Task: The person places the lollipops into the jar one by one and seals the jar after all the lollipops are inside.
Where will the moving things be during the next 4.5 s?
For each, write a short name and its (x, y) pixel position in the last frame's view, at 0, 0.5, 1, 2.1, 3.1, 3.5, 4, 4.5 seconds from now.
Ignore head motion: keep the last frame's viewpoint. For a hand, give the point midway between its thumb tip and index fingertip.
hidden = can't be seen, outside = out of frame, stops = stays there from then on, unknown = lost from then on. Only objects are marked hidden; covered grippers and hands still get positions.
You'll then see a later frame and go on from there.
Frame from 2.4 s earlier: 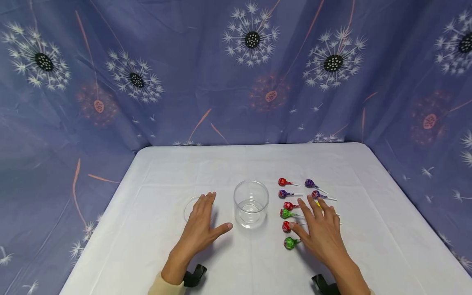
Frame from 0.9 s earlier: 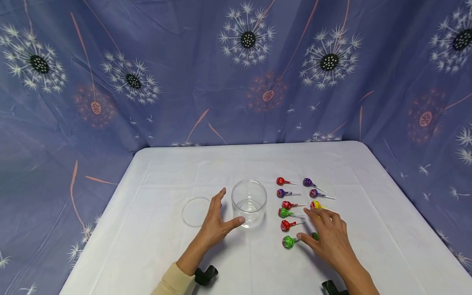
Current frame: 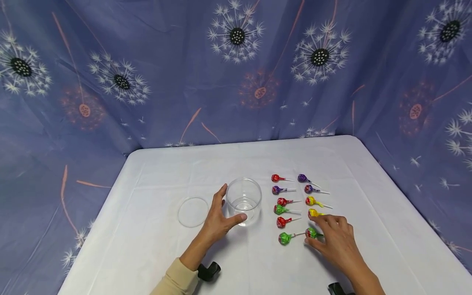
green lollipop: (313, 234) (313, 234) (313, 234) (313, 234) (311, 237) (305, 230) (295, 219) (287, 211)
right hand: (314, 231) (326, 238) (331, 242) (332, 242) (330, 240) (322, 229) (311, 215) (296, 203)

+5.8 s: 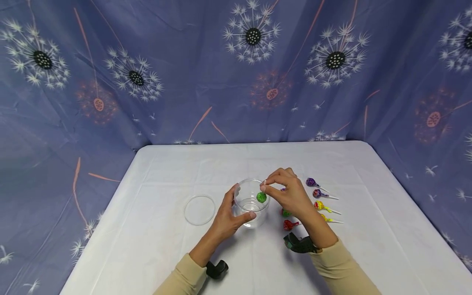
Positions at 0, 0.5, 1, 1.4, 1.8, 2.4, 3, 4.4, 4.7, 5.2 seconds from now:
green lollipop: (261, 197) (253, 200) (251, 202) (250, 203) (250, 204) (254, 207) stops
right hand: (265, 189) (256, 193) (252, 195) (251, 195) (252, 195) (258, 190) (291, 195) (339, 220) stops

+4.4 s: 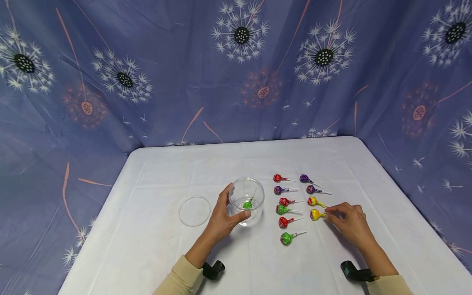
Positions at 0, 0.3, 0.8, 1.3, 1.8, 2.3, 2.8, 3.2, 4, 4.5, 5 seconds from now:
yellow lollipop: (316, 215) (317, 215) (317, 215) (316, 214) (317, 214) (309, 207) (289, 196) (267, 190) (245, 198) (245, 201) hidden
right hand: (332, 215) (332, 216) (332, 217) (333, 217) (331, 210) (317, 199) (295, 188) (272, 181) (247, 192) stops

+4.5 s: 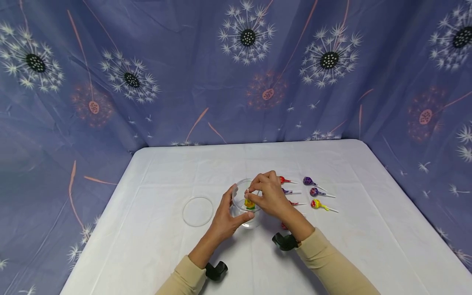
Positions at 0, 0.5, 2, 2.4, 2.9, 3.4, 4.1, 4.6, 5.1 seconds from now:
yellow lollipop: (317, 204) (317, 204) (317, 204) (317, 204) (317, 204) (318, 204) (318, 203) (320, 204) (301, 195)
right hand: (250, 196) (250, 194) (325, 198) (332, 203) (334, 208) (335, 209) (336, 206) (330, 197) (309, 187)

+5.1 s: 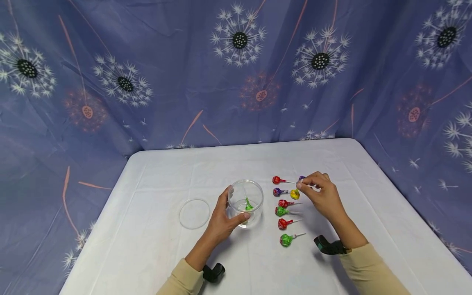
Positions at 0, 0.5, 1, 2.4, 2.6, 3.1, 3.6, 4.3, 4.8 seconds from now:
yellow lollipop: (295, 194) (266, 190) (250, 195) (235, 212) stops
right hand: (303, 186) (273, 181) (253, 186) (248, 191) (253, 186) (272, 181) (300, 180) (324, 188) (328, 192)

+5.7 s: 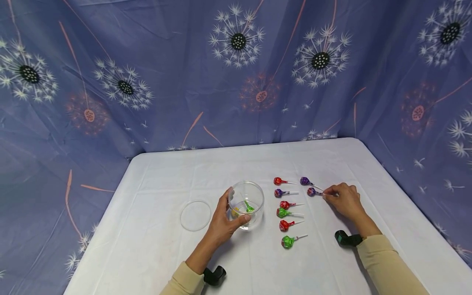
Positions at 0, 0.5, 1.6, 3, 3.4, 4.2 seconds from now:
purple lollipop: (313, 193) (311, 191) (284, 187) (243, 201) (245, 206) (245, 206)
right hand: (330, 195) (327, 189) (291, 179) (245, 195) (244, 195) (270, 181)

